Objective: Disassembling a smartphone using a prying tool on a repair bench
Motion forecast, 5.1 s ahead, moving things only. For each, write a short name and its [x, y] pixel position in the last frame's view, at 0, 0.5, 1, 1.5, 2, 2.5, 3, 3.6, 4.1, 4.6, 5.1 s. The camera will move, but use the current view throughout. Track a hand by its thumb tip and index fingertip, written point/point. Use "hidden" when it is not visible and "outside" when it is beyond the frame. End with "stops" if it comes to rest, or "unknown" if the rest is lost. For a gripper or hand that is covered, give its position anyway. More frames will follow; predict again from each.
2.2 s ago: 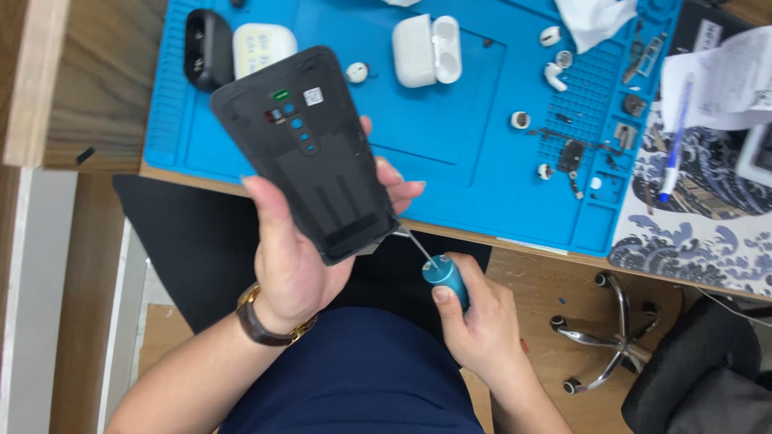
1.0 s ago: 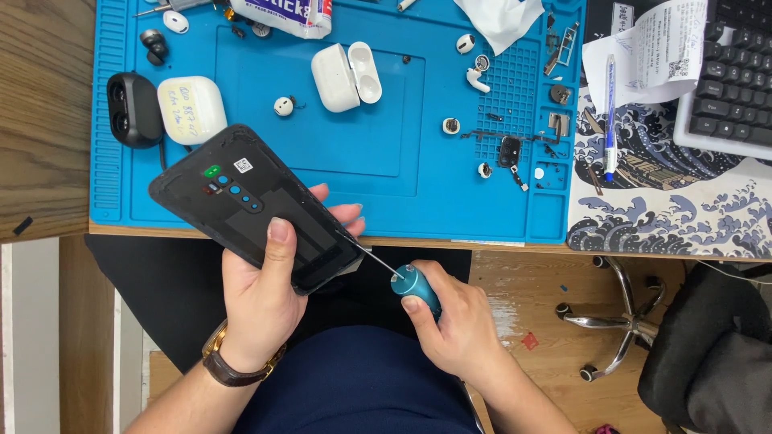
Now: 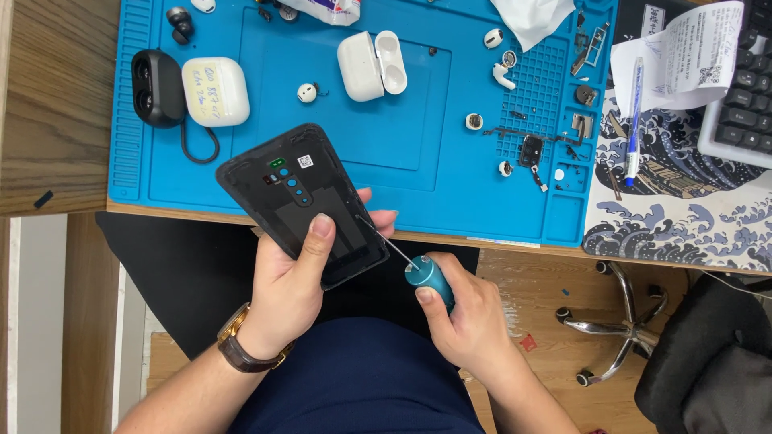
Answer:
black phone back cover: [305, 205] [321, 216] [325, 219] [357, 203] [343, 199] [349, 199] [344, 190] stops
teal rotary tool with metal shaft: [428, 278] [432, 277] [455, 281] [485, 287] [479, 297] [436, 320] [416, 321] [379, 365] [379, 358] [367, 356] [537, 280]
left hand: [328, 221]/[367, 199] [345, 231]/[386, 223] [338, 226]/[379, 201] [378, 246]/[405, 219] [354, 220]/[400, 272] [391, 254]/[410, 253] [405, 297]/[443, 303] [336, 323]/[365, 357] [336, 316]/[363, 355] [50, 403]/[92, 382] [387, 319]/[400, 336]
right hand: [425, 288]/[421, 271] [430, 287]/[425, 270] [464, 299]/[445, 270] [489, 301]/[461, 273] [485, 315]/[450, 286] [451, 340]/[414, 310] [433, 344]/[393, 328] [404, 383]/[345, 357] [404, 375]/[345, 363] [403, 360]/[366, 350] [565, 288]/[500, 264]

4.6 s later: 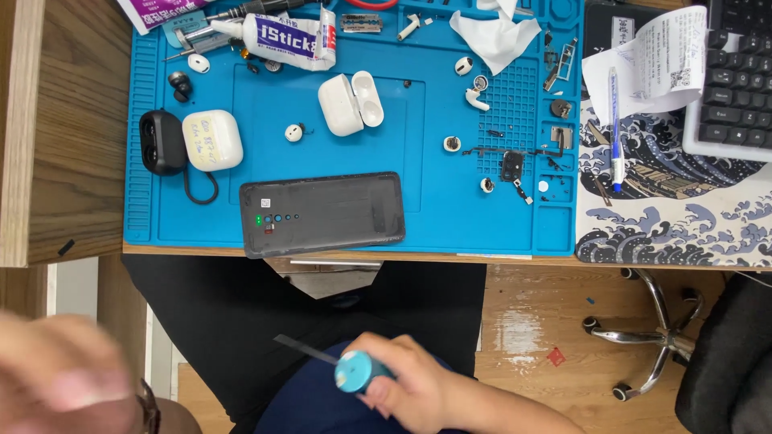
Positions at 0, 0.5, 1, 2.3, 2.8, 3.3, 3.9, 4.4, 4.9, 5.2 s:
black phone back cover: [322, 215] [322, 215] [322, 215] [322, 215] [322, 215] [322, 215] [322, 215] [328, 226] [380, 309] [363, 333]
teal rotary tool with metal shaft: [358, 371] [514, 285] [520, 266] [518, 271] [517, 264] [523, 261] [522, 275] [520, 288] [520, 284] [503, 301]
left hand: [54, 424]/[92, 404] [382, 334]/[394, 350] [391, 299]/[397, 336] unknown
right hand: [390, 373]/[361, 365] [537, 292]/[481, 272] [552, 269]/[486, 266] [549, 267]/[484, 272] [545, 263]/[487, 266] [549, 259]/[489, 265] [548, 274]/[488, 275] [552, 284]/[486, 278] [468, 293]/[483, 281] [442, 312]/[460, 300]

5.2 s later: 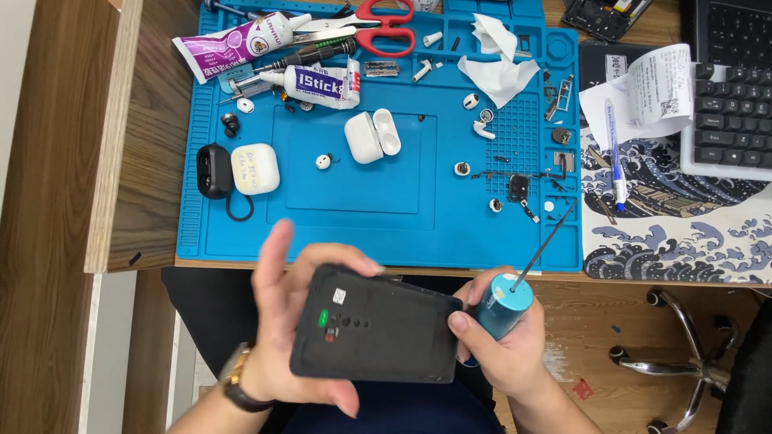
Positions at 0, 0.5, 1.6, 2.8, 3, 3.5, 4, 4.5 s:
black phone back cover: [378, 325] [331, 252] [362, 266] [357, 247] [357, 247] stops
teal rotary tool with metal shaft: [504, 304] [490, 310] [482, 303] [537, 316] stops
left hand: [336, 398]/[306, 216] [268, 233]/[365, 187] [346, 272]/[383, 245] [377, 247]/[398, 208] [377, 246]/[398, 209] [374, 245]/[398, 208] [371, 252]/[399, 214] [371, 254]/[399, 215]
right hand: [449, 313]/[465, 304] [506, 292]/[471, 305] [477, 311]/[456, 290] [530, 333]/[538, 296] stops

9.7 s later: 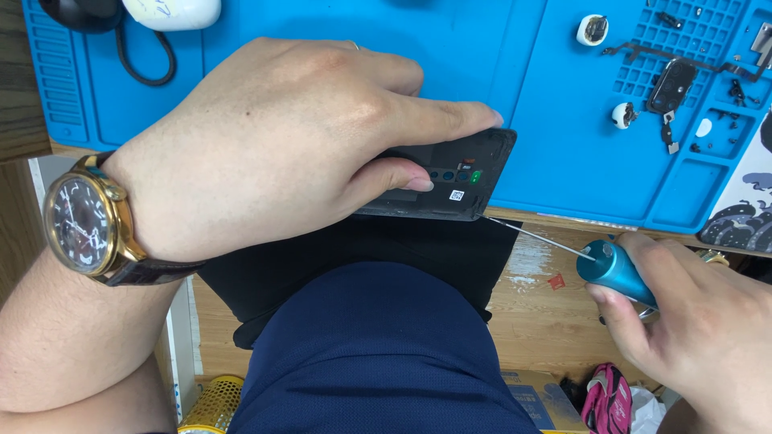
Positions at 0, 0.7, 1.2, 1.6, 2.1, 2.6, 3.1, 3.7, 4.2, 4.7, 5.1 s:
black phone back cover: [394, 170] [397, 171] [414, 124] [403, 124] [403, 124] [403, 124] [403, 124] [403, 124] [418, 138] [232, 78] [300, 141]
teal rotary tool with metal shaft: [614, 271] [608, 272] [610, 298] [480, 388] [423, 425] [329, 405] [560, 335] [592, 311] [635, 286] [570, 294] [481, 262]
left hand: [417, 174]/[488, 113] [421, 174]/[489, 112] [440, 144]/[510, 54] outside/[490, 393] outside outside [392, 294]/[400, 295] [185, 148]/[223, 136] [370, 156]/[399, 83] [188, 139]/[280, 30] [333, 199]/[377, 148]
right hand: [593, 293]/[620, 242] [588, 297]/[617, 247] [601, 329]/[556, 280] outside/[426, 343] outside/[385, 383] [338, 433]/[327, 381] [597, 368]/[514, 299] [626, 343]/[572, 278] [645, 301]/[599, 251] [559, 323]/[529, 270] [469, 282]/[480, 241]

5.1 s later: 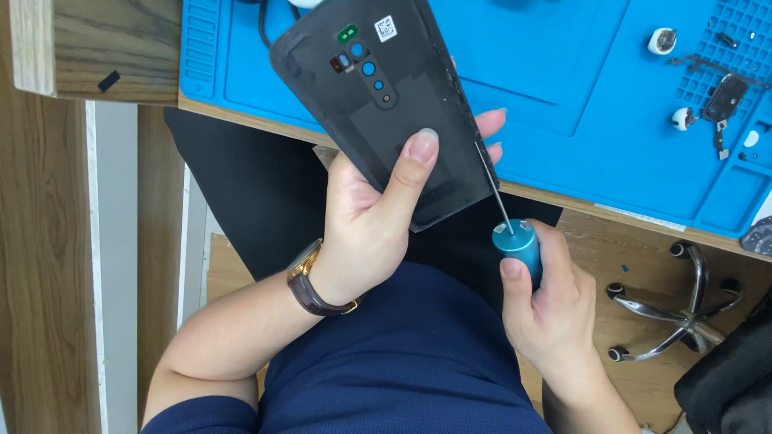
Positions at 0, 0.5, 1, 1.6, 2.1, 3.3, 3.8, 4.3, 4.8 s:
black phone back cover: [388, 106] [396, 111] [394, 113] [396, 112] [400, 112] [405, 114] [404, 114] [404, 115] [403, 123]
teal rotary tool with metal shaft: [519, 247] [523, 245] [526, 248] [530, 248] [531, 250] [529, 241] [528, 236] stops
left hand: [430, 144]/[462, 112] [427, 143]/[469, 123] [435, 145]/[472, 134] [438, 148]/[469, 129] [440, 148]/[480, 139] [439, 152]/[480, 144] [439, 154]/[479, 146] [438, 159]/[478, 145] [440, 164]/[477, 149]
right hand: [510, 262]/[516, 230] [517, 257]/[527, 230] [520, 259]/[529, 232] [522, 260]/[538, 233] [524, 263]/[537, 234] [521, 252]/[534, 227] [520, 246]/[533, 222] stops

